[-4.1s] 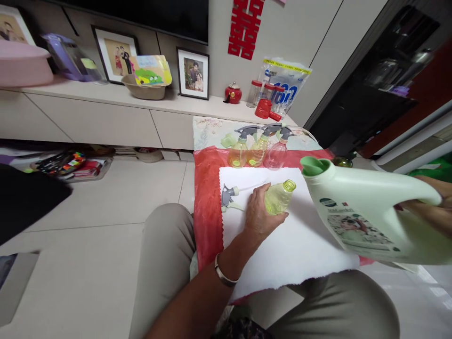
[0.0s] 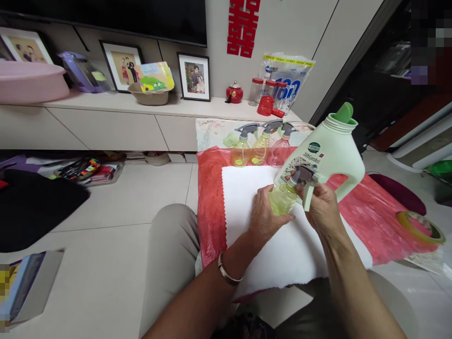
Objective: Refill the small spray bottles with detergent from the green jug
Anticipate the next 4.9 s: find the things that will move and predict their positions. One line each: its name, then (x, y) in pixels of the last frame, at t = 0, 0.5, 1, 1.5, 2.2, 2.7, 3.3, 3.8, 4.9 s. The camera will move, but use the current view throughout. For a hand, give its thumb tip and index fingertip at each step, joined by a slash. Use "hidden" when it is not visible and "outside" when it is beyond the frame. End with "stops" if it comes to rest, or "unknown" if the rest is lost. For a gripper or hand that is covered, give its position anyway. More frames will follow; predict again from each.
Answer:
grey and green spray head: (305, 178) (302, 179) (295, 178) (292, 173) (295, 173) (298, 173) (301, 174) (302, 179) (288, 174)
left hand: (293, 218)/(275, 186) (294, 217)/(277, 181) (289, 210)/(288, 185) (291, 209)/(284, 179) stops
right hand: (293, 187)/(294, 179) (292, 190)/(295, 179) (294, 188)/(291, 178) (287, 191)/(292, 180) (288, 191)/(292, 178) (290, 190)/(289, 178) (290, 189)/(285, 185) (288, 191)/(287, 187) (290, 189)/(288, 184)

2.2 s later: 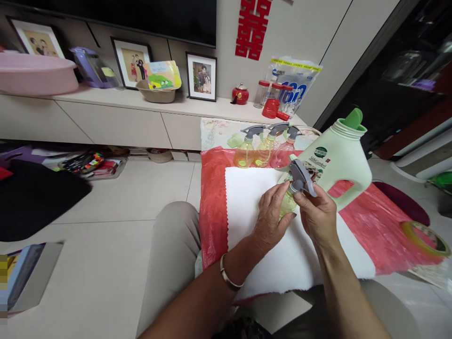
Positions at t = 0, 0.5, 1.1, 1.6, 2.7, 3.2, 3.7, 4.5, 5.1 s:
yellow-green spray bottle: (289, 202) (288, 202) (287, 203) (286, 202) (286, 203) (286, 202) (285, 200) (314, 203) (307, 198)
grey and green spray head: (300, 177) (303, 177) (306, 178) (307, 183) (293, 177) (299, 176) (299, 177) (374, 154) (344, 155)
left hand: (294, 212)/(289, 182) (294, 211)/(289, 183) (292, 211)/(287, 184) (292, 211)/(287, 182) (292, 211)/(286, 183) (293, 213)/(286, 182) (291, 215)/(277, 180) (287, 200)/(299, 195) (299, 218)/(294, 188)
right hand: (293, 194)/(297, 182) (294, 194)/(293, 181) (295, 193)/(289, 188) (293, 195)/(291, 191) (295, 193)/(292, 187) (296, 193)/(293, 182) (291, 194)/(290, 184) (364, 178)/(351, 170) (310, 202)/(323, 170)

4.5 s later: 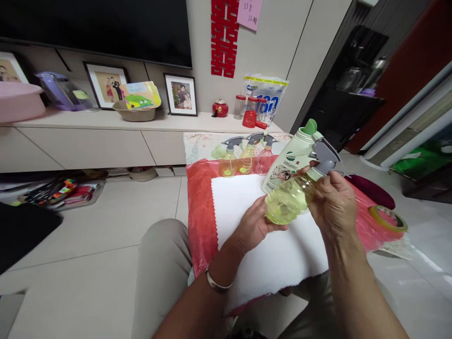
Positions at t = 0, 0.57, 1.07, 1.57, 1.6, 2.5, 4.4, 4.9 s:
yellow-green spray bottle: (288, 201) (280, 198) (308, 214) (369, 184) (364, 184) (336, 178) hidden hidden
grey and green spray head: (323, 154) (299, 158) (337, 189) (402, 160) (396, 160) (350, 161) hidden hidden
left hand: (266, 202)/(278, 196) (276, 216)/(273, 190) (287, 225)/(280, 199) (277, 212)/(275, 203) (276, 211)/(275, 203) unknown
right hand: (318, 175)/(311, 169) (282, 200)/(290, 172) (298, 221)/(327, 190) (357, 185)/(385, 169) (353, 184)/(382, 168) (331, 178)/(352, 166) unknown

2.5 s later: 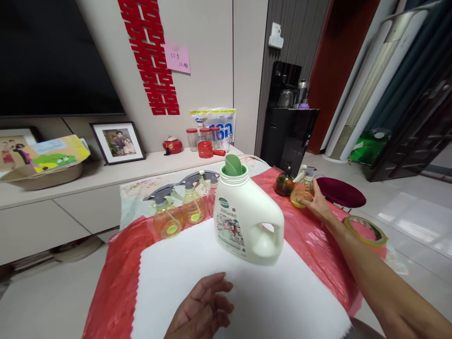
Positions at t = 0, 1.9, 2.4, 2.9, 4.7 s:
yellow-green spray bottle: (302, 193) hidden hidden hidden (264, 238)
grey and green spray head: (308, 172) hidden hidden hidden (270, 210)
pink spray bottle: (212, 196) hidden hidden hidden (214, 271)

